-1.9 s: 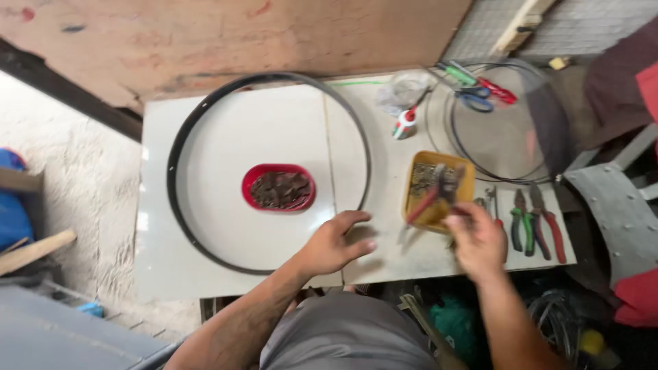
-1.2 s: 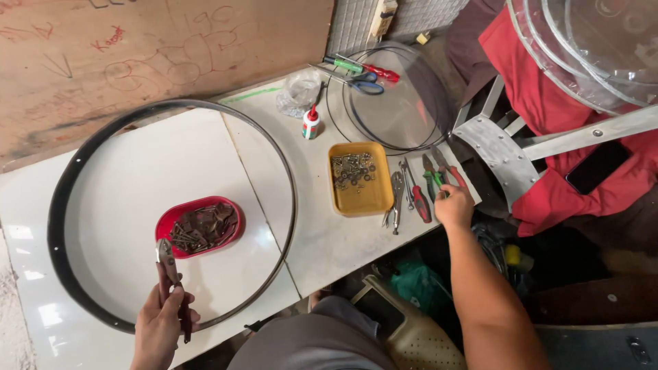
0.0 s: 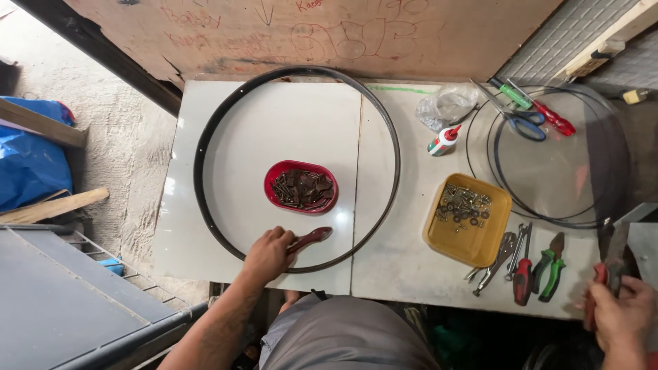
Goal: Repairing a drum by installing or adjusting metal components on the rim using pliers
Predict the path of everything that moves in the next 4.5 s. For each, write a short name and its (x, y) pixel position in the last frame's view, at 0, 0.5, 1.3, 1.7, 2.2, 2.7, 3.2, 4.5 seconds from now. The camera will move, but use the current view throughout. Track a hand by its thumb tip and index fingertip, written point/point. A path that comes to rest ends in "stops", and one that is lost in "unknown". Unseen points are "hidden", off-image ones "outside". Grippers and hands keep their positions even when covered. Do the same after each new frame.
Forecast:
maroon-handled slip-joint pliers: (306, 239) (304, 234) (304, 234) (304, 234) (304, 234) (312, 221) (300, 240) (305, 240)
red-and-black combination pliers: (609, 273) (353, 238) (305, 222) (306, 224) (327, 220) (345, 219) (338, 230) (310, 239)
small rusty metal clip: hidden hidden (327, 186) (329, 183) (367, 181) (370, 174) (364, 186) (340, 198)
left hand: (292, 253)/(294, 239) (318, 188)/(311, 188) (319, 183)/(321, 178) (325, 186)/(327, 180) (293, 253)/(293, 227) (295, 246)/(293, 249) (258, 286)/(298, 269) (281, 278)/(308, 270)
right hand: (593, 278)/(622, 279) (396, 251)/(389, 242) (346, 246)/(343, 232) (348, 245)/(346, 235) (371, 245)/(382, 208) (387, 235)/(407, 201) (403, 220)/(412, 202) (396, 227)/(394, 205)

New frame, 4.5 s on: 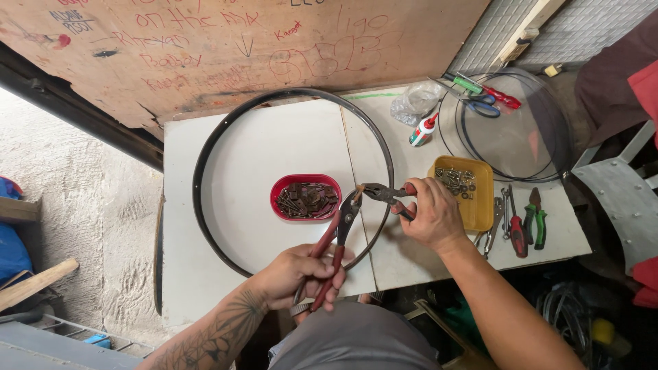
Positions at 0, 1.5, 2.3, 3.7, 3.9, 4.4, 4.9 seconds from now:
maroon-handled slip-joint pliers: (338, 235) (340, 233) (315, 243) stops
red-and-black combination pliers: (395, 197) (390, 200) (395, 211) (413, 211) (411, 211) (415, 234) (377, 219)
small rusty metal clip: (361, 189) (355, 186) (383, 181) (413, 166) (416, 183) stops
left hand: (330, 273)/(350, 261) (339, 284)/(350, 276) (300, 261)/(300, 249) (330, 201)/(327, 198) (328, 199)/(323, 198) (328, 193)/(324, 193) (337, 190)/(336, 183)
right hand: (413, 205)/(409, 185) (392, 201)/(411, 192) (395, 235)/(402, 231) (413, 215)/(398, 203) (416, 217)/(399, 205) (417, 250)/(403, 235) (386, 255)/(377, 225)

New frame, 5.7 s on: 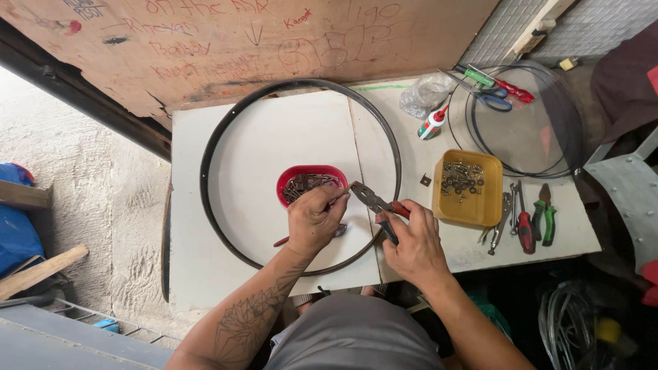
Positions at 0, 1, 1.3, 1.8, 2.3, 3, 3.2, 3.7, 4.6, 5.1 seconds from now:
maroon-handled slip-joint pliers: (285, 241) (285, 241) (321, 235) (351, 240) (365, 239) (366, 237) (367, 232) (369, 224) (326, 231) (336, 225)
red-and-black combination pliers: (381, 209) (399, 201) (398, 202) (410, 200) (408, 203) (406, 200) (404, 195) (403, 192) (426, 218) (425, 218)
small rusty metal clip: (352, 186) (371, 178) (367, 181) (379, 180) (378, 187) (376, 185) (374, 178) (374, 171) (426, 181) (427, 181)
left hand: (346, 194)/(344, 188) (311, 261)/(303, 231) (307, 253)/(301, 237) (340, 259)/(343, 272) (336, 278)/(351, 268) (350, 246)/(341, 262) (352, 244)/(341, 259) (356, 240)/(351, 255) (311, 246)/(311, 240) (328, 205)/(320, 205)
right hand: (391, 240)/(384, 212) (407, 231)/(422, 194) (406, 231)/(416, 194) (418, 220)/(428, 194) (423, 219)/(427, 194) (413, 209)/(423, 194) (417, 213)/(422, 190) (405, 198)/(419, 187) (420, 233)/(419, 225) (429, 232)/(413, 216)

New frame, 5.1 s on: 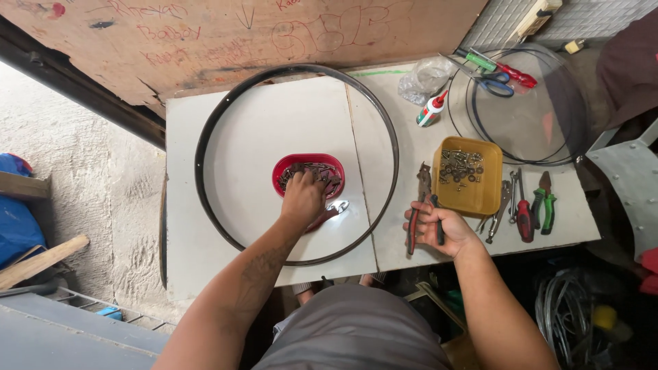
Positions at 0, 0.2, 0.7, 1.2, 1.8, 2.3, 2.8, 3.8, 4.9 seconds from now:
maroon-handled slip-joint pliers: (327, 215) (327, 215) (327, 215) (327, 215) hidden hidden (323, 216) (350, 213) (348, 215)
red-and-black combination pliers: (424, 206) (426, 208) (413, 211) (385, 209) (385, 209) (386, 207) (404, 192) (409, 183) (404, 187)
small rusty metal clip: hidden hidden hidden (341, 189) (346, 192) (351, 189) (378, 166) (378, 165) (372, 169)
left hand: (326, 192)/(318, 193) (338, 187)/(329, 186) (333, 191)/(333, 186) (337, 205)/(334, 198) (341, 205)/(339, 203) (342, 203)/(344, 199) (308, 234)/(308, 216) (341, 242)/(349, 243) (343, 226)/(333, 261)
right hand: (427, 220)/(412, 203) (433, 224)/(415, 203) (418, 242)/(401, 217) (398, 243)/(388, 215) (400, 240)/(392, 214) (402, 236)/(395, 215) (410, 224)/(422, 185) (421, 197)/(424, 178) (407, 194)/(419, 182)

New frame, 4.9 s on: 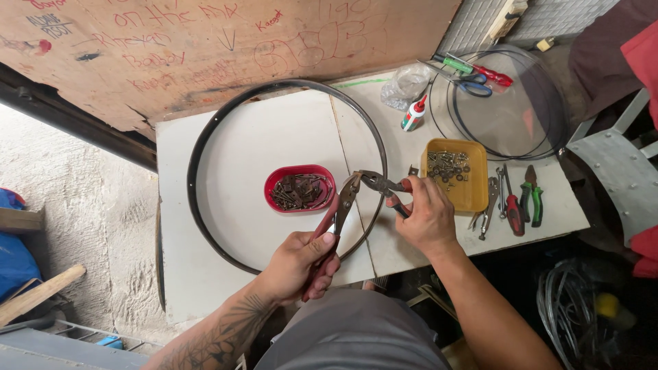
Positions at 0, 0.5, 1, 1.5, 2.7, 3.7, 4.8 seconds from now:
maroon-handled slip-joint pliers: (336, 221) (338, 212) (335, 216) (312, 230) (319, 226) stops
red-and-black combination pliers: (392, 190) (389, 187) (386, 191) (412, 210) (398, 216) (376, 200) (382, 198)
small rusty metal clip: (358, 175) (357, 167) (358, 164) (410, 169) stops
left hand: (334, 232)/(327, 268) (337, 224)/(337, 256) (334, 222)/(337, 242) (301, 248)/(301, 242) (323, 191)/(317, 191) (333, 177)/(330, 174) (345, 176)/(342, 178)
right hand: (396, 197)/(406, 185) (399, 194)/(403, 180) (396, 213)/(402, 185) (409, 224)/(402, 214) (408, 244)/(389, 219) (383, 229)/(375, 197) (390, 216)/(383, 201)

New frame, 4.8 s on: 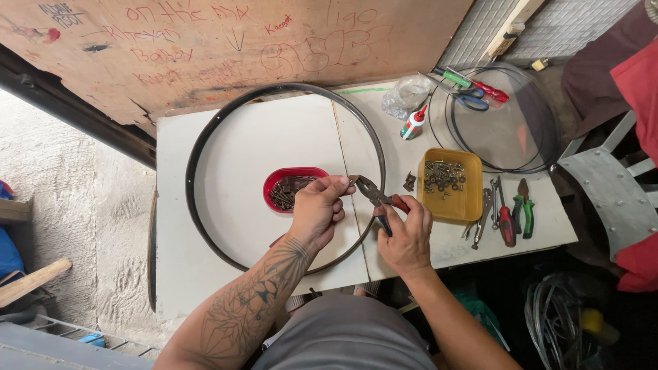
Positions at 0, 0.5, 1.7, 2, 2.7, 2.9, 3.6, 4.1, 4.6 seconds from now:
maroon-handled slip-joint pliers: (279, 241) hidden (312, 228) (315, 221) (341, 223) (339, 224) (338, 226) (340, 222) (323, 226)
red-and-black combination pliers: (381, 202) (381, 203) (389, 197) (396, 194) (399, 191) (397, 193) (393, 196) (389, 192) (388, 208)
small rusty metal clip: (353, 179) (352, 178) (383, 161) (376, 168) (364, 176) (364, 179) (363, 178) (360, 173) (369, 179)
left hand: (347, 179)/(344, 180) (347, 178)/(344, 181) (298, 250)/(294, 232) (310, 235)/(305, 234) (323, 264)/(341, 261) (325, 257)/(335, 258) (333, 232)/(318, 263) (338, 229)/(327, 255) (323, 236)/(331, 244)
right hand: (389, 221)/(383, 205) (387, 219)/(383, 206) (383, 226)/(374, 215) (394, 219)/(403, 191) (417, 199)/(413, 182) (418, 203)/(413, 184) (409, 207)/(406, 189) (406, 204)/(403, 187) (391, 233)/(401, 221)

